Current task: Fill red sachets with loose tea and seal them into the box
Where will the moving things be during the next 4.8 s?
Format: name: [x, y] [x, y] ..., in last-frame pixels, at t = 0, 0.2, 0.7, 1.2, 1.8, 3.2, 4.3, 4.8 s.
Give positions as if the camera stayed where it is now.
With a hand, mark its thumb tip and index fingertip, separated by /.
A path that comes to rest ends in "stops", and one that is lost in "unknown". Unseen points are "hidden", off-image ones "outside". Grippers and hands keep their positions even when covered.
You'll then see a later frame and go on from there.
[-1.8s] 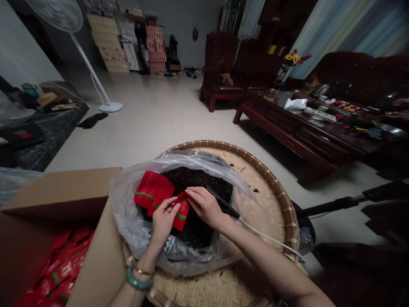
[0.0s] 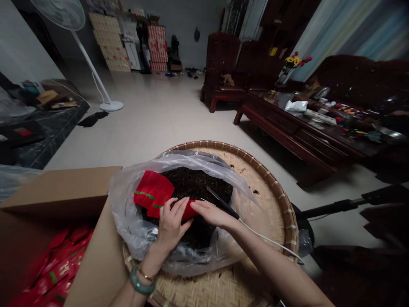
red tea sachet: [188, 211] [183, 211] [177, 205] [175, 203] [174, 202] [178, 204] [179, 210] [180, 211]
handful of loose tea: hidden hidden hidden [192, 180] [197, 192] [204, 209] [193, 199] [189, 198]
left hand: [189, 216]/[188, 198] [186, 213]/[185, 199] [182, 208]/[174, 197] [180, 206]/[171, 196] [180, 207]/[171, 196] [182, 208]/[173, 196] [185, 213]/[181, 198] [185, 215]/[181, 199]
right hand: [189, 204]/[184, 213] [193, 194]/[188, 209] [190, 189]/[183, 185] [191, 187]/[186, 177] [204, 180]/[194, 181] [206, 199]/[198, 200] [195, 208]/[185, 193] [192, 205]/[182, 196]

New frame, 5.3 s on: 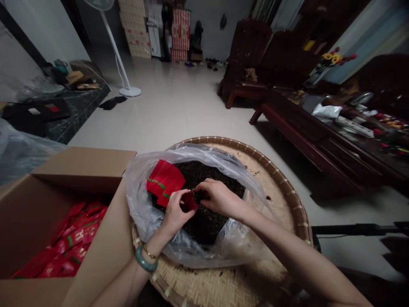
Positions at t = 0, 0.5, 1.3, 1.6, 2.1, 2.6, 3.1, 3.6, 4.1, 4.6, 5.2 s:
right hand: [205, 201]/[195, 193] [198, 199]/[197, 191] [192, 209]/[190, 184] [196, 192]/[192, 186] [199, 189]/[194, 189] [179, 262]/[160, 253] [174, 263]/[157, 250] [173, 255]/[166, 248] [166, 278]/[155, 261] [177, 253]/[171, 239] [168, 278]/[163, 271]

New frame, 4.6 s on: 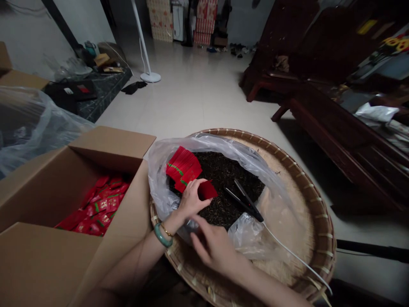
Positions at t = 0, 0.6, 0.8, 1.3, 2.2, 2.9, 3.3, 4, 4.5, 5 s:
red tea sachet: [206, 191] [207, 189] [206, 190] [210, 195] [209, 196] [211, 200] [209, 207] stops
black handheld heat sealer: [247, 202] [247, 202] [247, 202] [247, 202] [247, 202] [247, 202] [247, 202] [247, 202] [242, 192] [229, 202]
left hand: [209, 197]/[208, 182] [210, 198]/[208, 182] [209, 197]/[208, 181] [216, 203]/[210, 186] [215, 198]/[212, 192] [217, 198]/[212, 189] [217, 209]/[215, 198] [220, 213]/[219, 206] [221, 208]/[217, 203] [220, 211]/[217, 203]
right hand: [193, 235]/[187, 221] [183, 255]/[178, 249] [186, 251]/[181, 247] [216, 192]/[215, 189] [216, 205]/[218, 203] [222, 192]/[222, 191] [208, 189]/[212, 193] [207, 195]/[211, 193] [239, 198]/[245, 179] [229, 209]/[226, 192]

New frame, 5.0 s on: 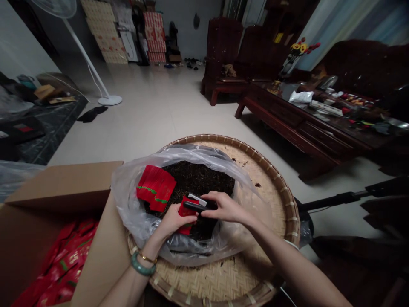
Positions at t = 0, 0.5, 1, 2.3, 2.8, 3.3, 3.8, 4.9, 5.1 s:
red tea sachet: [187, 216] [191, 208] [192, 207] [195, 201] [188, 198] [189, 203] [194, 209] hidden hidden
black handheld heat sealer: [204, 206] [207, 197] [209, 194] [223, 194] stops
left hand: [198, 219]/[196, 212] [199, 221]/[192, 217] [198, 220]/[192, 217] [197, 221]/[192, 218] [194, 216]/[190, 214] [196, 214]/[192, 211] [201, 222]/[197, 219] [184, 232]/[189, 196] [182, 232]/[190, 199]
right hand: [203, 213]/[199, 199] [203, 198]/[199, 194] [206, 197]/[203, 190] unknown

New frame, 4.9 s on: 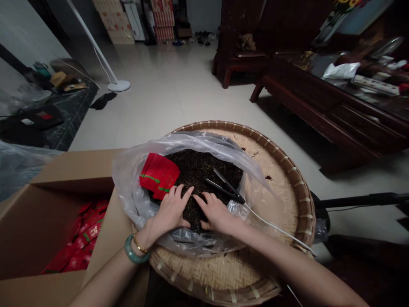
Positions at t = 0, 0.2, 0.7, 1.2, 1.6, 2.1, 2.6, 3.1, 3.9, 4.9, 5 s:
handful of loose tea: hidden hidden [193, 199] [188, 189] [180, 195] [177, 195] [175, 195] [168, 194] stops
left hand: [186, 223]/[192, 187] [184, 222]/[193, 190] [185, 208]/[195, 188] [185, 179]/[188, 176] [173, 183]/[184, 175] [165, 181]/[182, 172] [160, 181]/[178, 171] [152, 183]/[169, 171] stops
right hand: [203, 222]/[195, 195] [203, 224]/[194, 199] [195, 210]/[193, 196] [193, 188]/[193, 182] [204, 190]/[196, 186] [192, 224]/[187, 200] [190, 223]/[184, 206] [208, 183]/[192, 181] [209, 185]/[189, 183] [202, 194]/[186, 190] [200, 200]/[191, 194]

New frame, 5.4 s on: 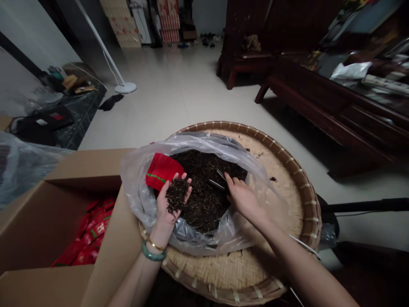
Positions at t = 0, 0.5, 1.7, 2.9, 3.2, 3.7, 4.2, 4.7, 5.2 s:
red tea sachet: hidden hidden hidden [202, 204] [204, 205] [207, 192] [202, 193] stops
black handheld heat sealer: [223, 183] [234, 171] [237, 177] stops
left hand: [170, 182]/[177, 175] [185, 176]/[185, 168] [171, 185]/[174, 173] [200, 193]/[199, 190] [204, 195]/[202, 194] [201, 194]/[201, 189] [193, 184]/[198, 179] [188, 183]/[194, 181] [201, 202]/[204, 183]
right hand: [230, 194]/[226, 175] [237, 176]/[234, 161] [213, 199]/[204, 187] [211, 197]/[203, 188] [210, 195]/[208, 190] [213, 192]/[210, 190] [210, 199]/[201, 191] [212, 188]/[201, 191] [212, 187]/[199, 193]

